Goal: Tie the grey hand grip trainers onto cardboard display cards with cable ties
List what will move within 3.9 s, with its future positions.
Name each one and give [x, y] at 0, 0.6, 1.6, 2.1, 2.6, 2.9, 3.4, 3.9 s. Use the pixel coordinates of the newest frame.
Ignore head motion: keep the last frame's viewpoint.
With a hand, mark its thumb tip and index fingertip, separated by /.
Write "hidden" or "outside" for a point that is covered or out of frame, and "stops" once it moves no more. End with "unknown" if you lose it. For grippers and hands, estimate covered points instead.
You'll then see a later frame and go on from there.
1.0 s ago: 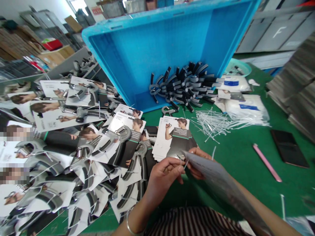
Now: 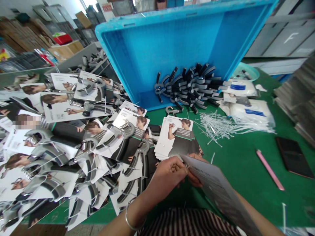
printed cardboard display card: [221, 193] [208, 205] [209, 205] [204, 204] [190, 179] [192, 158] [186, 150] [184, 150]
left hand: [187, 170]/[184, 174] [189, 174]/[186, 176] [184, 166]/[185, 178] [182, 168]/[178, 181] [163, 155]/[165, 158] [161, 149]/[163, 149] [164, 156]/[166, 163] [168, 159]/[166, 163]

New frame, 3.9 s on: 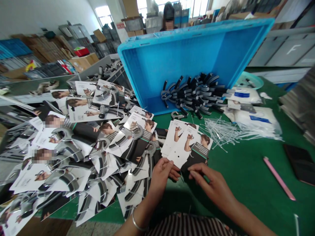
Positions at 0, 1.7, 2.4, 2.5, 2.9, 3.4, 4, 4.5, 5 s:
printed cardboard display card: [190, 153] [252, 225] outside outside outside outside [217, 235] outside [202, 208]
left hand: [174, 160]/[172, 164] [199, 194]/[204, 196] outside outside [199, 234]/[214, 225] [204, 231]/[214, 224] outside [179, 225]/[190, 217] [175, 172]/[175, 173]
right hand: [193, 173]/[190, 172] [189, 188]/[184, 181] [192, 200]/[185, 199] [192, 194]/[186, 196] [205, 175]/[197, 171] [201, 211]/[201, 210] [182, 189]/[181, 196] [178, 188]/[176, 190] unknown

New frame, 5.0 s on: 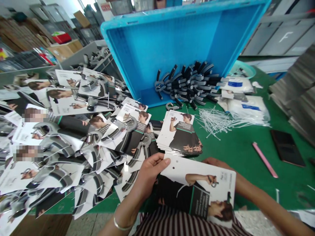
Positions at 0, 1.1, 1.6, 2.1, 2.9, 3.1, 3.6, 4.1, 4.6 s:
printed cardboard display card: [197, 190] [204, 191] [237, 208] [186, 154] [177, 133] [183, 137] [195, 141] [211, 186] [215, 194]
white cable tie: hidden [210, 150] [206, 151] hidden hidden hidden [218, 133] [230, 131] [242, 144]
left hand: [170, 160]/[170, 161] [178, 161]/[177, 163] [203, 190]/[202, 184] [172, 149]/[174, 150] [172, 149]/[168, 140] [177, 153]/[175, 141] [181, 155]/[180, 143] [184, 179]/[194, 175] [185, 187]/[198, 183]

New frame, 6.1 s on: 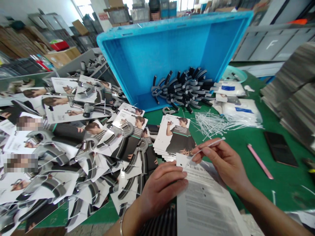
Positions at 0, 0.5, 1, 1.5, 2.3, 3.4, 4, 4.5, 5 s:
printed cardboard display card: [207, 200] [207, 199] [208, 199] [208, 199] [206, 199] [206, 203] [205, 203] [191, 201] [192, 198]
white cable tie: [207, 147] [202, 150] [197, 153] [200, 156] [209, 140] [197, 151] [194, 153] stops
left hand: [182, 191]/[189, 183] [181, 189]/[189, 180] [181, 187]/[190, 180] [181, 188]/[189, 180] [181, 187]/[187, 181] [181, 195]/[188, 188] [179, 193]/[187, 185] [177, 175]/[180, 169] [178, 175]/[178, 174]
right hand: [205, 149]/[202, 149] [200, 152]/[197, 152] [199, 153]/[197, 151] [200, 156]/[199, 158] [208, 145]/[208, 147] [188, 161]/[189, 164] [186, 168]/[185, 169] [182, 165]/[182, 167] [184, 163]/[181, 165]

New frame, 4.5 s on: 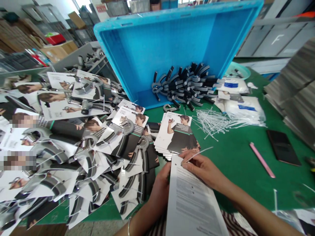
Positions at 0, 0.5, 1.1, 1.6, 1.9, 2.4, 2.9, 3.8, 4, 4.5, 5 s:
printed cardboard display card: [193, 200] [194, 198] [190, 201] [188, 204] [188, 200] [190, 199] [191, 197] stops
white cable tie: [198, 153] [197, 151] [194, 157] [193, 162] [194, 156] [184, 168] [178, 162] [179, 155] [180, 159] [181, 162] [180, 157]
left hand: [179, 174]/[181, 168] [179, 174]/[179, 173] [174, 176]/[177, 167] [176, 174]/[176, 161] [179, 172]/[173, 156] [175, 165]/[172, 157] [175, 164]/[172, 155] stops
right hand: [184, 164]/[184, 165] [186, 162]/[183, 164] [184, 166]/[180, 165] [183, 166]/[179, 167] [185, 163]/[180, 163] [186, 173]/[186, 172] [182, 159]/[178, 162] [185, 160]/[188, 164] [186, 162]/[190, 167] [187, 165]/[194, 167] [185, 159]/[188, 160]

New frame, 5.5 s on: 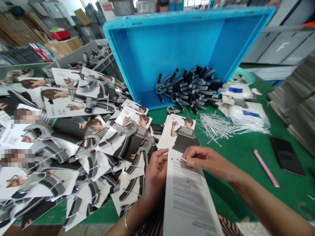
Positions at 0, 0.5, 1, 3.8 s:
printed cardboard display card: [190, 195] [191, 197] [190, 194] [188, 130]
left hand: [173, 161]/[167, 151] [177, 158]/[172, 150] [177, 157]/[173, 149] [173, 141]/[172, 143]
right hand: [189, 162]/[189, 165] [191, 161]/[192, 165] [187, 159]/[189, 162] [195, 135]/[194, 134]

